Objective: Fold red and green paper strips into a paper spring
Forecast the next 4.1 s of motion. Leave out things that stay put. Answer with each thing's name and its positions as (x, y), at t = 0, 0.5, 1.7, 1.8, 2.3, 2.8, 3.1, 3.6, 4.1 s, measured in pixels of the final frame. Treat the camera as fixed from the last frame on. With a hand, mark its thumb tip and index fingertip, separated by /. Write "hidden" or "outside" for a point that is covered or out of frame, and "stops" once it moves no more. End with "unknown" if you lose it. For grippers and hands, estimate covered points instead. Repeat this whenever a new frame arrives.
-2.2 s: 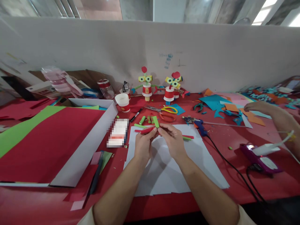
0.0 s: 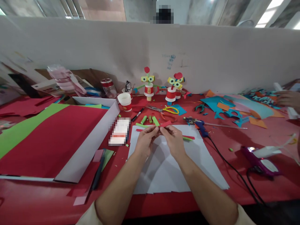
red and green folded paper spring: (159, 126) (159, 128) (157, 128) (158, 128) (160, 130) (159, 129) (156, 132) (164, 128) (165, 128)
left hand: (160, 127)/(158, 127) (160, 128)/(156, 129) (160, 128)/(156, 125) (160, 129)/(156, 125) (162, 131)/(159, 126) (163, 131)/(162, 126) (154, 124)/(154, 126) (165, 130)/(164, 128) (165, 130)/(164, 129)

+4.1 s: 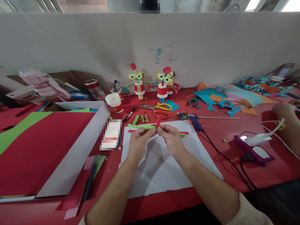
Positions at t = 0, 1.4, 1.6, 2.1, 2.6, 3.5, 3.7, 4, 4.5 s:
red and green folded paper spring: (156, 127) (154, 127) (154, 128) (155, 129) (152, 127) (150, 129) (151, 130) (148, 129) (150, 127)
left hand: (156, 129)/(155, 128) (154, 130)/(152, 129) (153, 130)/(150, 129) (154, 130)/(152, 127) (152, 127)/(150, 124) (155, 130)/(155, 130) (156, 129)/(156, 132) (153, 128)/(151, 131) (151, 128)/(149, 130)
right hand: (156, 128)/(155, 128) (156, 129)/(157, 128) (155, 129)/(156, 128) (154, 131)/(154, 129) (153, 131)/(152, 123) (153, 129)/(153, 131) (153, 128)/(153, 131) (149, 134)/(150, 129) (151, 131)/(152, 126)

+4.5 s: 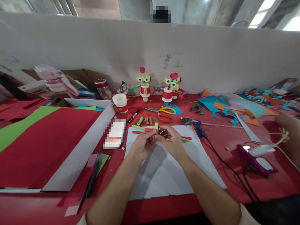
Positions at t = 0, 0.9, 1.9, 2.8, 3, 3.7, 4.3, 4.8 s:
left hand: (156, 131)/(154, 133) (157, 133)/(153, 129) (159, 134)/(155, 132) (163, 134)/(163, 136) (161, 132)/(160, 134) (160, 132)/(158, 133) (159, 133)/(158, 134) (158, 132)/(154, 131)
right hand: (156, 134)/(157, 129) (156, 135)/(156, 126) (156, 133)/(159, 140) (161, 130)/(163, 137) (161, 130)/(162, 138) (161, 129)/(163, 138) (160, 130)/(159, 138) (159, 131)/(158, 128)

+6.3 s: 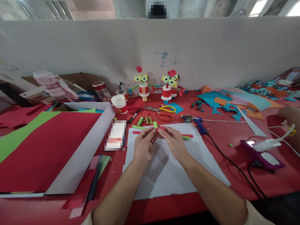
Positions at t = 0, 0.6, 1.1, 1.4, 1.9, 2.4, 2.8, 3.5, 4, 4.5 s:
red and green folded paper spring: (157, 128) (158, 127) (155, 129) (156, 134) (157, 134) (157, 136) (157, 136) (159, 129) stops
left hand: (157, 130)/(153, 128) (157, 130)/(154, 126) (156, 130)/(153, 128) (157, 135)/(154, 125) (158, 135)/(156, 127) (159, 137)/(151, 132) (159, 137)/(150, 134) (158, 131)/(157, 127) (159, 130)/(155, 125) (158, 129)/(155, 125)
right hand: (159, 131)/(156, 130) (159, 130)/(159, 130) (155, 136)/(157, 127) (155, 140)/(153, 134) (159, 137)/(156, 135) (160, 137)/(156, 136) (158, 137)/(156, 136) (158, 132)/(159, 131) (159, 131)/(160, 128) (159, 131)/(161, 128)

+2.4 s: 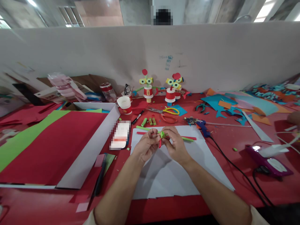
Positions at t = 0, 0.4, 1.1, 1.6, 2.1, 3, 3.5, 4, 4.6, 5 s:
red and green folded paper spring: (161, 137) (161, 137) (163, 130) (163, 129) (164, 129) (163, 134) (162, 131) (164, 134) (163, 130) (161, 129)
left hand: (163, 138)/(155, 133) (163, 138)/(154, 135) (162, 132)/(161, 128) (162, 132)/(159, 126) (162, 131)/(159, 126) (163, 132)/(161, 130) (160, 129)/(158, 126) (165, 138)/(165, 132) (162, 132)/(158, 132) (162, 131)/(158, 131)
right hand: (164, 138)/(160, 137) (161, 138)/(159, 137) (161, 133)/(163, 132) (163, 132)/(164, 130) (163, 132)/(165, 130) (165, 131)/(164, 131) (162, 135)/(162, 128) (165, 138)/(164, 137) (163, 131)/(162, 134) (164, 131)/(161, 129)

